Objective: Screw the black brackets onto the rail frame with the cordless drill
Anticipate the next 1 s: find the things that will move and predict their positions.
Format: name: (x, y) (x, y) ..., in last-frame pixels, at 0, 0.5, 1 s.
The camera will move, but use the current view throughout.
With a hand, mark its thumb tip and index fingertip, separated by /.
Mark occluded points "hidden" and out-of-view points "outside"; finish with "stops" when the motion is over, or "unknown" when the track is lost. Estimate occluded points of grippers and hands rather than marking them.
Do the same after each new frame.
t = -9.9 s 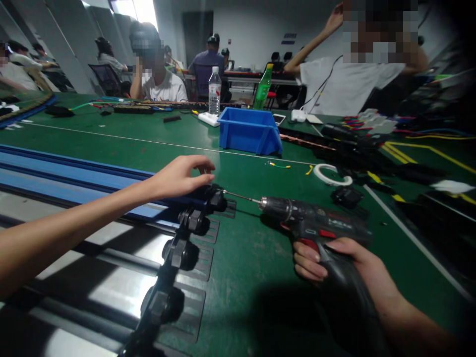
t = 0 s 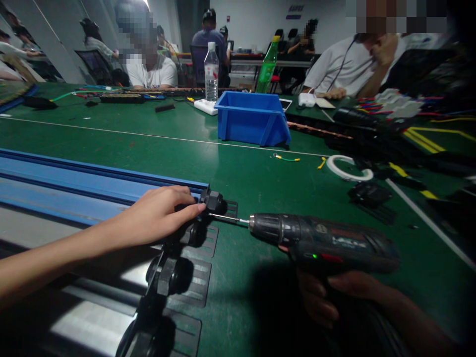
left hand: (205, 208)/(193, 219) (201, 205)/(188, 218) (194, 211)/(194, 197)

